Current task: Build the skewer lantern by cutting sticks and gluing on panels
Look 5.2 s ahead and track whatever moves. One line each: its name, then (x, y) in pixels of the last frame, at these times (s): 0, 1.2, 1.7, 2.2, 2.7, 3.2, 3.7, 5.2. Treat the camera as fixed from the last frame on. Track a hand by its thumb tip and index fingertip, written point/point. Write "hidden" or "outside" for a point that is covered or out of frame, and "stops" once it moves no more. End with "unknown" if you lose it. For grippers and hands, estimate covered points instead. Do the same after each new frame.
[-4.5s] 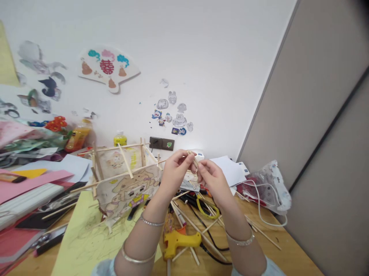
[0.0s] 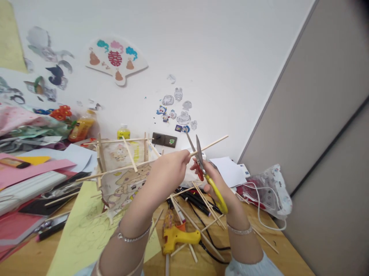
yellow and red scissors: (206, 175) (200, 177) (196, 177) (197, 175) (199, 174) (198, 175) (197, 176) (201, 175)
long wooden skewer: (203, 150) (197, 151) (193, 153) (195, 151) (198, 150) stops
short wooden stick piece: hidden hidden hidden (162, 136) (185, 148) (185, 154) (185, 154) (189, 156)
left hand: (185, 159)/(186, 166) (182, 159)/(180, 169) (181, 158)/(179, 169) (170, 137)/(172, 150) (188, 153)/(181, 156) (188, 155)/(183, 161) (188, 154)/(180, 161) (187, 155)/(186, 159)
right hand: (207, 190)/(193, 161) (195, 181)/(187, 170) (191, 180)/(182, 169) (190, 177)/(186, 168) (192, 176)/(186, 166) (189, 177)/(186, 171) (186, 180)/(184, 169) (190, 179)/(187, 166)

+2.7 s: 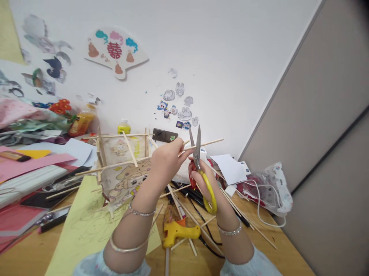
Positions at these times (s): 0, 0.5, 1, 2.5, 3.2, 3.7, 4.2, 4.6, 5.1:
yellow and red scissors: (199, 170) (199, 171) (198, 172) (202, 171) (203, 172) (201, 172) (199, 171) (207, 189) (209, 202)
long wooden skewer: (199, 146) (199, 146) (198, 146) (200, 145) (202, 146) (201, 147) (196, 147) (189, 133) (197, 152)
short wooden stick piece: (186, 143) (186, 150) (186, 150) (190, 152) (190, 153) (188, 152) hidden hidden hidden
left hand: (189, 149)/(182, 152) (189, 150)/(184, 157) (190, 150)/(181, 157) (188, 151)/(186, 155) (185, 151)/(183, 156) (186, 151)/(180, 157) (185, 150)/(180, 156) (175, 141)/(176, 148) (185, 155)/(184, 165)
right hand: (192, 172)/(187, 162) (190, 174)/(187, 167) (187, 176)/(185, 165) (191, 175)/(187, 162) (191, 177)/(190, 159) (194, 173)/(188, 161) (188, 174)/(186, 164) (197, 189)/(199, 182) (210, 160)/(207, 160)

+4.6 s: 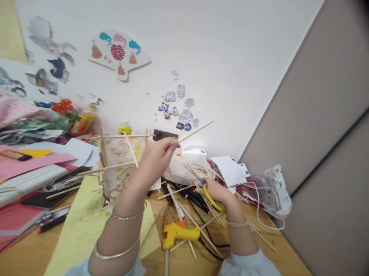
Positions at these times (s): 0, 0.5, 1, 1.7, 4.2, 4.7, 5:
yellow and red scissors: (206, 190) (210, 203) stops
long wooden skewer: (190, 135) (197, 153) (201, 159) (201, 160) hidden hidden hidden
left hand: (176, 142)/(177, 149) (186, 156)/(184, 166) (192, 164)/(194, 166) (194, 163)/(195, 166) (201, 157)/(193, 169) (197, 156)/(190, 167) (197, 157)/(188, 167)
right hand: (197, 190)/(199, 183) (210, 161)/(207, 161) (205, 164)/(198, 164) (208, 162)/(200, 163) unknown

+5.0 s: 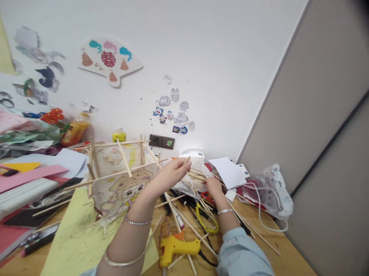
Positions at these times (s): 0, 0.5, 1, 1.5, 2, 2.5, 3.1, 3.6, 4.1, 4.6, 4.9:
short wooden stick piece: (188, 159) (190, 161) (190, 161) (186, 160) (193, 160) (199, 167) (199, 168) (200, 169) (200, 172) hidden hidden
long wooden skewer: hidden hidden hidden (201, 174) (203, 177) (187, 197) (184, 201) (186, 198) (185, 205) (185, 217) (185, 219)
left hand: (193, 162)/(185, 173) (195, 164)/(188, 175) (196, 164)/(186, 175) (191, 163)/(185, 173) (201, 162)/(199, 174) (209, 168)/(203, 185) (210, 170)/(204, 186) (210, 173)/(207, 190) (210, 175)/(205, 191) (211, 177)/(204, 194) (212, 179)/(206, 199)
right hand: (202, 181)/(204, 177) (203, 182)/(205, 178) (204, 184)/(206, 179) (212, 168)/(210, 172) (222, 157)/(218, 159) (204, 166)/(200, 173) (203, 168)/(201, 172) (206, 166)/(206, 169) (202, 169)/(200, 175) (201, 170)/(196, 166) (203, 170)/(198, 172)

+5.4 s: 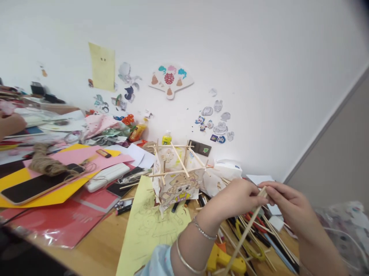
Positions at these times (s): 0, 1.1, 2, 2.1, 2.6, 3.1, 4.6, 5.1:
yellow and red scissors: (249, 232) (249, 232) (249, 232) (249, 232) (245, 226) (245, 224) (260, 225) (264, 223)
long wooden skewer: (245, 233) (243, 178) (269, 199) (270, 187) (252, 160) (261, 163) (276, 192) (276, 194)
left hand: (271, 204)/(255, 209) (249, 167)/(245, 170) (237, 193)/(235, 197) (234, 185)/(232, 190) (238, 171)/(237, 180) (241, 174)/(235, 183) (253, 194)/(243, 202) (251, 195)/(243, 204)
right hand: (264, 188)/(257, 187) (241, 182)/(245, 196) (238, 191)/(233, 191) (244, 185)/(237, 179) (246, 232)/(241, 210) (240, 222)/(241, 207) (247, 223)/(242, 202) (253, 221)/(245, 195)

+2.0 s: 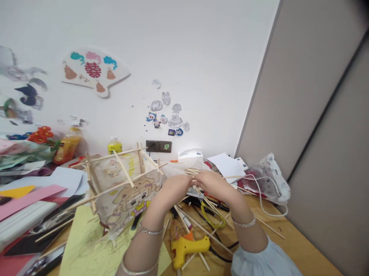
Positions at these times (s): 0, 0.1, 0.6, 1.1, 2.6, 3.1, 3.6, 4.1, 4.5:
yellow and red scissors: (212, 212) (212, 212) (209, 208) (210, 205) (212, 205) (213, 203) (213, 204) (212, 205) (211, 207)
long wooden skewer: (218, 178) (217, 167) (198, 148) (204, 150) (219, 171) (220, 173) (225, 177) (223, 180) (221, 181)
left hand: (193, 183)/(193, 188) (189, 176)/(190, 182) (188, 163)/(190, 171) (188, 166)/(187, 176) (202, 180)/(196, 191) (202, 182)/(197, 193) (204, 187)/(201, 198) (203, 188)/(200, 200) (200, 187)/(196, 197)
right hand: (193, 181)/(190, 183) (196, 174)/(190, 170) (211, 211)/(205, 194) (206, 205)/(205, 191) (203, 208)/(199, 190) (205, 206)/(199, 183) (211, 205)/(206, 188) (204, 210)/(200, 186) (201, 210)/(197, 188)

